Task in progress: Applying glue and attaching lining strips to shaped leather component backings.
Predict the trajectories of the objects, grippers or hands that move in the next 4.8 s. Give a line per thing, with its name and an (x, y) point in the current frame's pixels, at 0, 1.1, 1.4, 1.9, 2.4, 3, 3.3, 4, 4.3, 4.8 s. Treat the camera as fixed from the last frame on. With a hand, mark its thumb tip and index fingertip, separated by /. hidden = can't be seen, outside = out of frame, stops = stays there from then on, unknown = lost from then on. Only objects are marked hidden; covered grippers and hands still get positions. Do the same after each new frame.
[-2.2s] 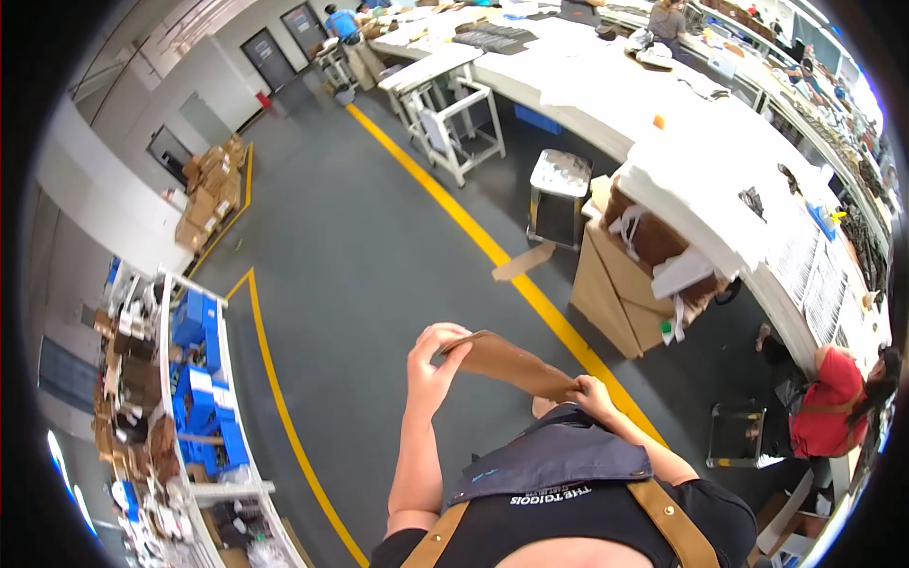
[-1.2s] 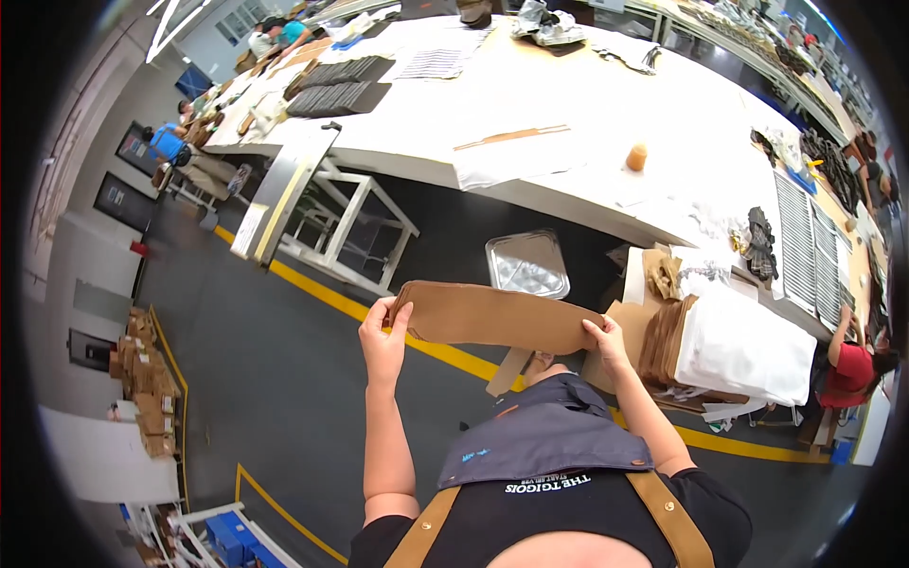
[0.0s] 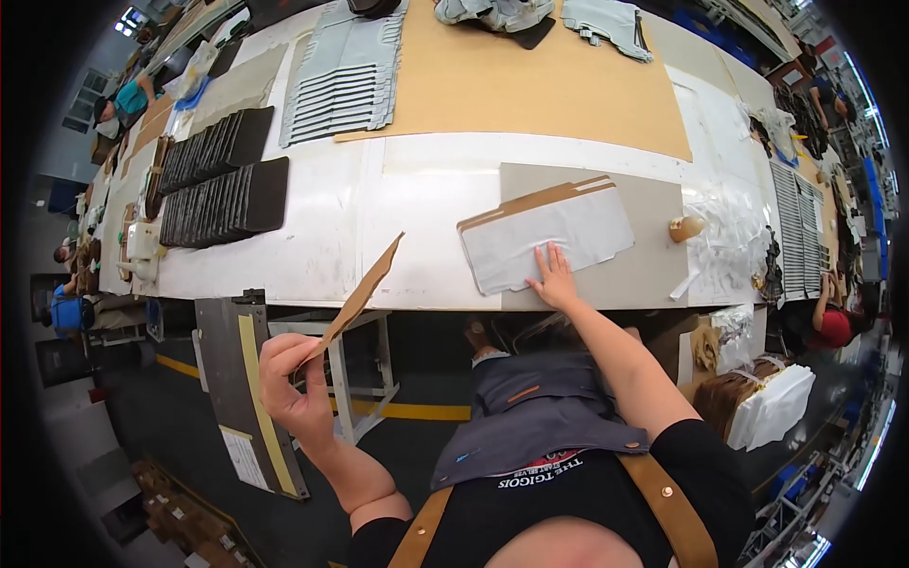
long brown leather piece: (358, 300) (553, 262) (556, 249) (574, 246) (643, 206) (584, 253) (580, 254) (586, 257) (589, 255) (578, 255)
white-lined brown leather panel: (545, 234) (556, 179) stops
amber glue squeeze bottle: (686, 229) (686, 229) (686, 229) (686, 229) (686, 229) (686, 229) (686, 229) (683, 222) (690, 237) (725, 256)
left hand: (318, 344)/(316, 340) (477, 261)/(463, 250) (472, 251)/(461, 238) (572, 253)/(580, 233) (577, 278)/(575, 260) (520, 247)/(516, 242) (517, 242)/(516, 238) (588, 275)/(589, 246) (599, 274)/(604, 248) (612, 267)/(619, 243)
right hand: (526, 281)/(536, 245) (623, 238)/(626, 226) (634, 260)/(640, 244) (631, 264)/(641, 245) (721, 231)/(730, 222) (649, 256)/(663, 242) (632, 270)/(641, 250) (689, 226)/(678, 211) (704, 242)/(683, 227) (734, 266)/(729, 251)

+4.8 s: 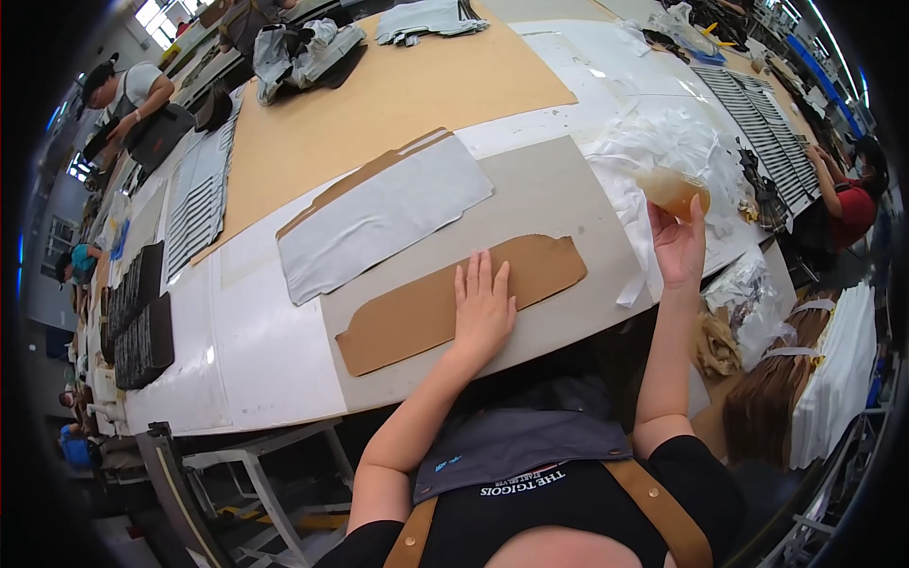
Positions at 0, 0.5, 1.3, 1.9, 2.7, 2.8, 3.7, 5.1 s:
amber glue squeeze bottle: (673, 193) (652, 245) (635, 264) (622, 271) (618, 273) (618, 273) (609, 277) (529, 279)
left hand: (511, 297)/(504, 259) (561, 311)/(552, 260) (576, 303)/(558, 252) (576, 334)/(572, 300) unknown
right hand: (694, 199)/(678, 184) (655, 253)/(677, 231) (641, 267)/(663, 254) (623, 273)/(649, 260) (617, 278)/(646, 260) (617, 278)/(646, 260) (608, 282)/(637, 263) (528, 290)/(561, 260)

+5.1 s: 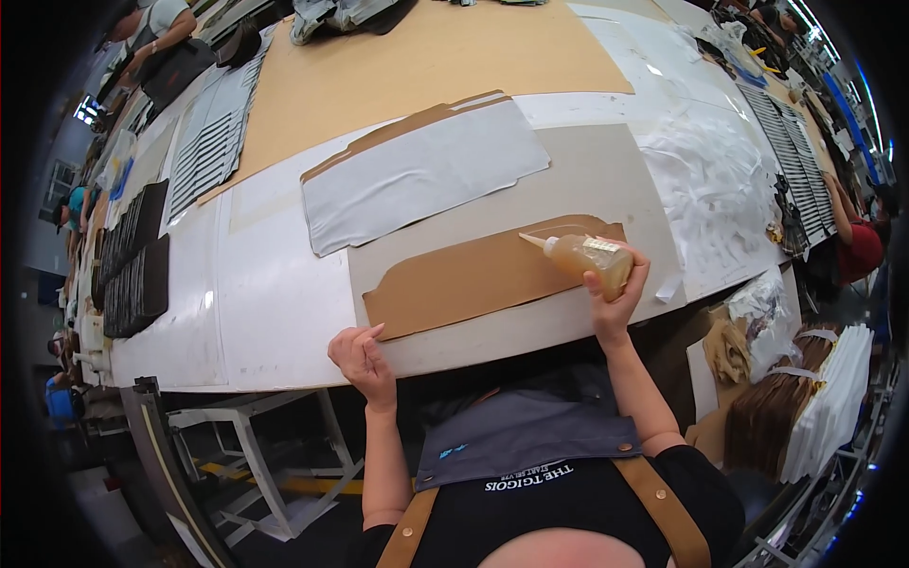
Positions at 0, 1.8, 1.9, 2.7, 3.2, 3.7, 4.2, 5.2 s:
amber glue squeeze bottle: (588, 260) (419, 293) (417, 294) (468, 188) (564, 145) (588, 146) stops
narrow white lining strip: hidden hidden hidden hidden hidden hidden (711, 188) (586, 348)
left hand: (369, 335)/(378, 331) (354, 352)/(316, 337) (354, 352)/(316, 338) (349, 353)/(311, 338) (341, 352)/(314, 334) (336, 348)/(314, 331) (336, 345)/(318, 325) (576, 363)/(571, 349)
right hand: (583, 271)/(618, 246) (442, 307)/(464, 258) (441, 310)/(463, 261) (520, 169)/(489, 168) (579, 147)/(553, 133) (594, 151)/(570, 142) (712, 196)/(711, 184) (598, 354)/(598, 341)

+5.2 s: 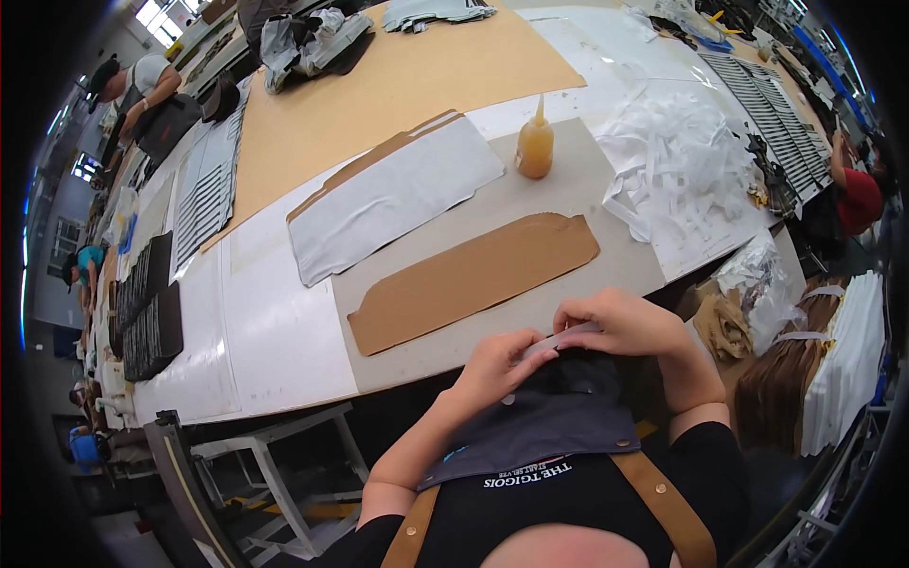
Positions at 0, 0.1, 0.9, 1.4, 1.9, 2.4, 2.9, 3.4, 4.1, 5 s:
narrow white lining strip: (555, 341) (539, 333) (448, 264) (448, 263) (448, 262) (469, 254) stops
left hand: (549, 356)/(544, 344) (516, 350)/(514, 352) (401, 282)/(386, 285) (401, 284)/(386, 285) (401, 282)/(387, 268) (408, 285)/(452, 261) (409, 286)/(448, 261) (421, 283)/(445, 248) (550, 265)/(544, 231) (555, 267)/(555, 231)
right hand: (564, 345)/(564, 333) (562, 332)/(564, 322) (500, 240)/(514, 238) (499, 239)/(512, 235) (500, 239)/(510, 232) (537, 224)/(540, 201) (545, 226)/(541, 204) (544, 225)/(549, 196) (569, 236)/(581, 207) (576, 248)/(572, 233)

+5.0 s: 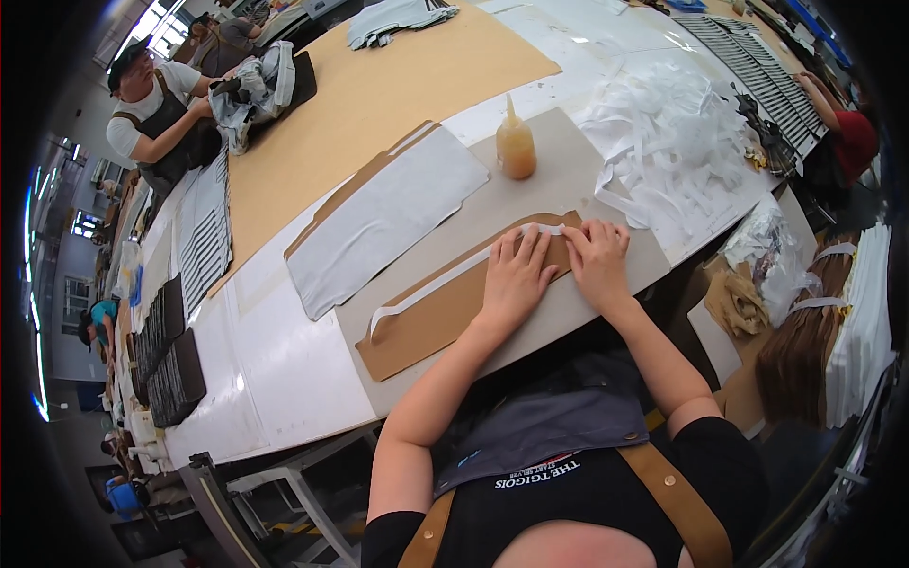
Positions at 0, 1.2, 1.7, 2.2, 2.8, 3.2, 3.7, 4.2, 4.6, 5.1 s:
narrow white lining strip: (459, 270) (437, 284) (451, 275) stops
left hand: (552, 267)/(547, 231) (388, 313)/(376, 323) (387, 314)/(374, 324) unknown
right hand: (571, 244)/(564, 230) (461, 305)/(448, 289) (439, 318)/(424, 302) (434, 324)/(417, 307) (410, 341)/(391, 325) (409, 349)/(389, 325) (408, 352)/(389, 326) (406, 356)/(385, 329) (409, 352)/(386, 324) (436, 339)/(414, 308)

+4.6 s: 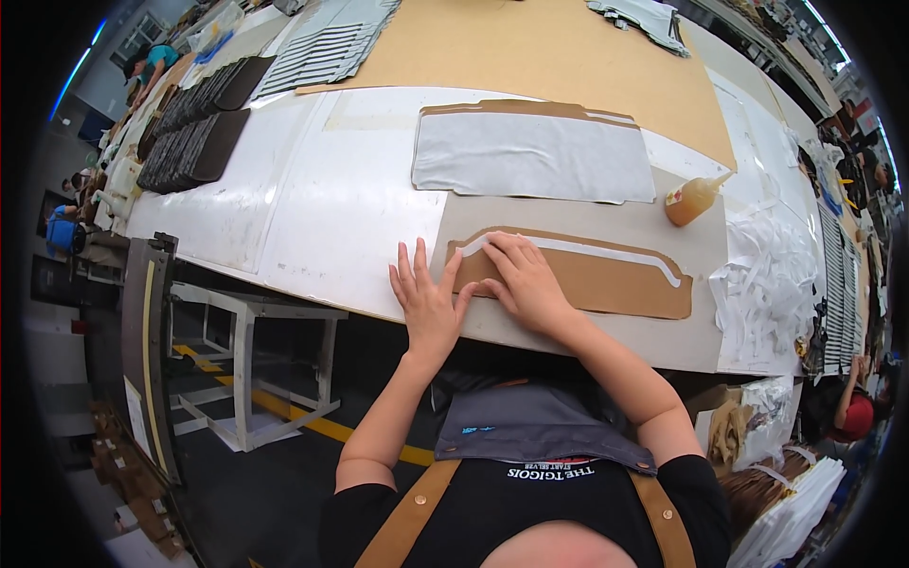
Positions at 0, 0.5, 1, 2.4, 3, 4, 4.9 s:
left hand: (472, 283)/(459, 251) (517, 289)/(496, 241) (538, 294)/(534, 245) (550, 275)/(543, 228) (561, 283)/(561, 237) (562, 265)/(559, 226) (524, 297)/(541, 275)
right hand: (489, 283)/(490, 243) (522, 289)/(525, 250) (607, 301)/(631, 264) (657, 270)/(663, 259) (590, 249)/(592, 241) (586, 242)/(590, 238) (594, 304)/(603, 295)

